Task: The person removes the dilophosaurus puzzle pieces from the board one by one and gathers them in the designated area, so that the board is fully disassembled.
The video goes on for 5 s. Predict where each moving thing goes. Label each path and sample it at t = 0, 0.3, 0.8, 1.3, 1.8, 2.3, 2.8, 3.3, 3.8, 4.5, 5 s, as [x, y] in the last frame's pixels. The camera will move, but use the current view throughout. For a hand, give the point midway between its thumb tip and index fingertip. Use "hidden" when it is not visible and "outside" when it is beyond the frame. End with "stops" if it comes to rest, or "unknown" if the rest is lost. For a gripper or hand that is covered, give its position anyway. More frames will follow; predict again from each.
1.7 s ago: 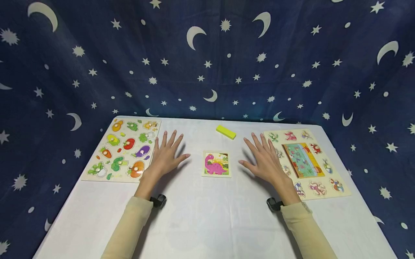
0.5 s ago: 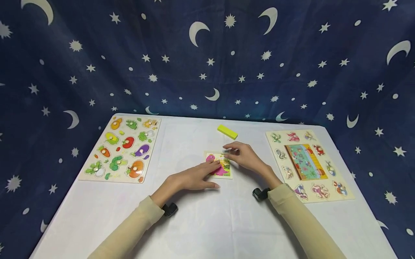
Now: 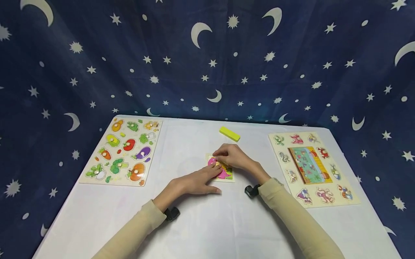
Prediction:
puzzle piece with pink dinosaur head: [213, 160] [212, 161] [213, 161] [213, 160] [218, 155] [235, 155] [242, 157] stops
right hand: [216, 157] [215, 158] [215, 158] [215, 157] [219, 152] [237, 152] [244, 155] [243, 156] [240, 155] [224, 157] [223, 158]

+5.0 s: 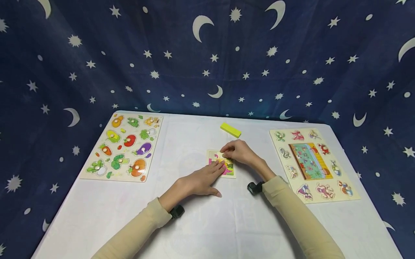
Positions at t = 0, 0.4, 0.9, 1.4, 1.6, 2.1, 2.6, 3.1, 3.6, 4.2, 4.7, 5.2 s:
pale cream puzzle piece with pink spot: [220, 155] [220, 155] [220, 153] [238, 152] [246, 152] [253, 154] [253, 155] hidden hidden hidden hidden hidden
puzzle piece with dark green foliage: [229, 156] [229, 156] [229, 156] [229, 156] [229, 156] [229, 156] [229, 156] [229, 156] [229, 156] [229, 155] [230, 155] [240, 154]
right hand: [224, 154] [224, 154] [224, 151] [241, 149] [247, 149] [255, 151] [255, 152] [243, 151] [232, 154] [231, 154] [232, 154] [242, 151]

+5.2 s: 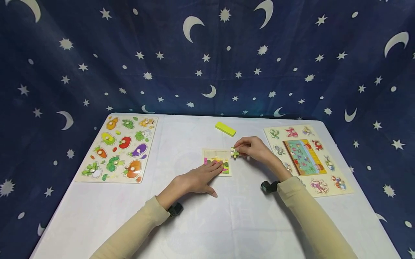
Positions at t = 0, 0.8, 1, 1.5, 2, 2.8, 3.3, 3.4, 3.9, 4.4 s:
puzzle piece with dark green foliage: [235, 153] [259, 153] stops
pink and green dinosaur neck puzzle piece: [207, 160] [207, 160] [207, 160] [207, 160] [207, 160] [207, 160] [207, 162] [207, 162] [208, 161] [219, 158]
right hand: [236, 149] [261, 149] [262, 150] [256, 147] [231, 151] [208, 157] [207, 159] [207, 159] [208, 156] [219, 154]

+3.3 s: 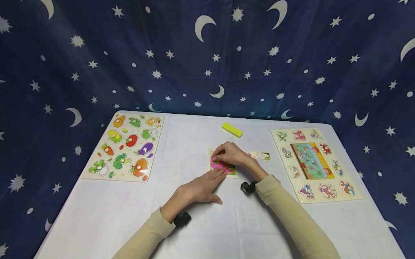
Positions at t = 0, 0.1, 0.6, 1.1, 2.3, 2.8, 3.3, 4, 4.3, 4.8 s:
pink and green dinosaur neck puzzle piece: [215, 163] [215, 163] [215, 162] [227, 159] [243, 163] stops
right hand: [214, 160] [214, 159] [215, 157] [226, 155] [243, 161] [242, 161] [233, 159] [224, 160] stops

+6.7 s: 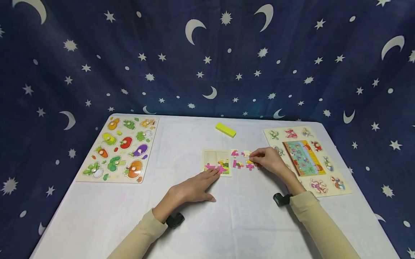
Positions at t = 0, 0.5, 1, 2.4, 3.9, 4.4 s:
yellow and green puzzle piece: [225, 163] [225, 163] [225, 163] [225, 162] [261, 165] [261, 165]
right hand: [252, 159] [240, 157] [227, 159] [225, 161] [262, 161] [263, 163]

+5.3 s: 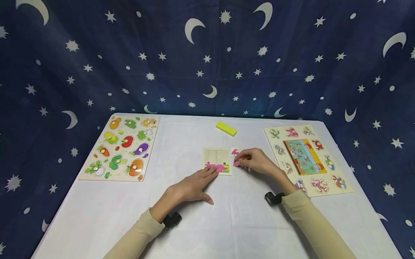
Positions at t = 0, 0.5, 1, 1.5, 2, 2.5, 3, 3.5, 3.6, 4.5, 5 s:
green puzzle piece with pink tail: [226, 169] [226, 169] [226, 169] [226, 167] [235, 167] [244, 170] [262, 173] [266, 175] [266, 176] [265, 177] hidden
right hand: [238, 163] [228, 166] [228, 166] [229, 164] [237, 163] [247, 166] [264, 168] [269, 170] [268, 170] [253, 167] [230, 166]

